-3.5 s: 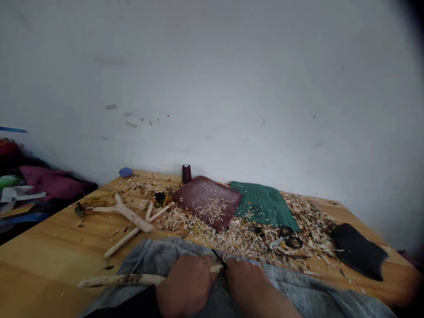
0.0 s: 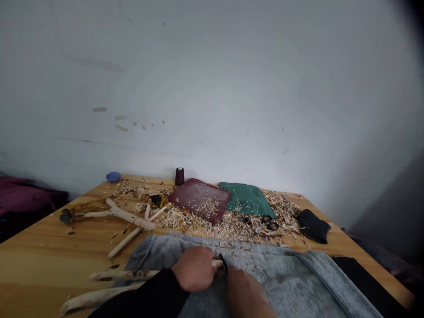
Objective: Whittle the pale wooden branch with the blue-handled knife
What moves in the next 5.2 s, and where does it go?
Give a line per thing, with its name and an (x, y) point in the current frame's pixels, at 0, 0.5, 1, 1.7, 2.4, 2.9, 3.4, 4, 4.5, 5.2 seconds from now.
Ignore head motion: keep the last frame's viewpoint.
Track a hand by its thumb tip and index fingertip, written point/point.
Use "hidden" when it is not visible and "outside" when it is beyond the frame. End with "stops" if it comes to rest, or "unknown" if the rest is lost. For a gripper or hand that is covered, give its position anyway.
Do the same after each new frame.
long curved pale forked branch: (151, 275) (155, 263) (164, 259) (160, 258) (163, 263) (162, 261) (161, 268) (155, 275) stops
blue-handled knife: (226, 269) (223, 237) (225, 239) (227, 236) (225, 237) (225, 239) (222, 243) (226, 252) (225, 256) (226, 258)
left hand: (219, 263)/(212, 267) (210, 239)/(209, 243) (209, 236)/(209, 239) (209, 233)/(207, 237) (213, 240)/(210, 243) (210, 237)/(207, 241) (208, 243)/(206, 247) (210, 254)/(206, 255) stops
right hand: (233, 280)/(226, 282) (237, 250)/(227, 248) (241, 254)/(227, 239) (233, 241)/(227, 230) (237, 243)/(228, 232) (234, 245)/(225, 235) (238, 252)/(226, 246) (241, 261)/(229, 258) (242, 265)/(230, 265) (241, 268)/(231, 267)

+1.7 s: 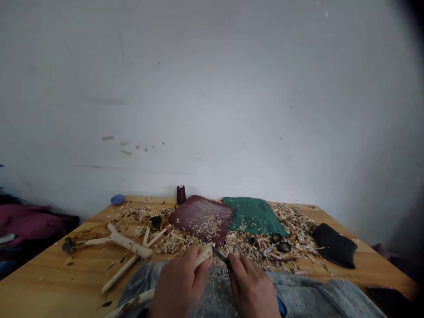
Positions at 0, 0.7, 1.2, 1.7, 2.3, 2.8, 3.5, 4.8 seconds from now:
long curved pale forked branch: (150, 294) (155, 301) (154, 298) (154, 306) (149, 314) (149, 314) (152, 311) (152, 311)
blue-handled knife: (228, 263) (226, 264) (227, 266) (224, 272) (229, 283) (229, 288) (230, 291) (229, 292)
left hand: (205, 262)/(204, 266) (211, 269)/(209, 273) (208, 266)/(205, 270) (207, 272)/(205, 277) (211, 286)/(207, 287) (211, 286)/(208, 290) stops
right hand: (235, 269)/(228, 256) (240, 271)/(229, 258) (237, 274)/(226, 262) (243, 284)/(229, 276) (247, 295)/(233, 291) (248, 301)/(235, 300) (247, 305)/(236, 302) (246, 301)/(237, 304)

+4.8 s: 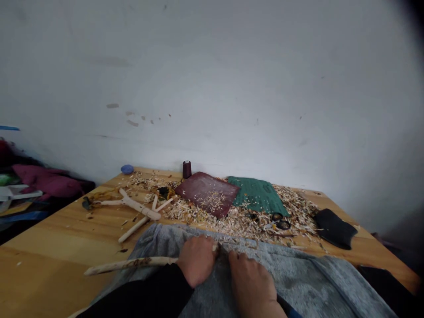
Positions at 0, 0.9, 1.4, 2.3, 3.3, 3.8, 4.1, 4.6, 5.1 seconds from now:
left hand: (214, 248)/(210, 251) (215, 254)/(213, 255) (214, 253)/(213, 254) (217, 260)/(211, 257) stops
right hand: (242, 262)/(234, 263) (240, 259)/(232, 259) (247, 270)/(235, 266) (244, 263)/(235, 264) (241, 260)/(232, 260) stops

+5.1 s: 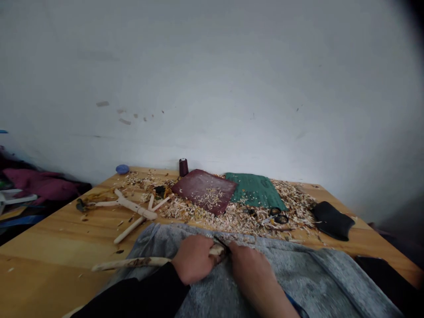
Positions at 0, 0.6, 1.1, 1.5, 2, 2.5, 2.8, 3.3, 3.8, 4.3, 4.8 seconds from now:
left hand: (217, 257)/(211, 256) (216, 256)/(210, 257) (216, 256)/(209, 255) (215, 255)/(210, 256) (214, 254)/(209, 254) (213, 251)/(209, 253) (214, 254)/(209, 256) (215, 251)/(209, 253) (213, 248)/(208, 251) (215, 253)/(209, 256) (214, 249)/(209, 253)

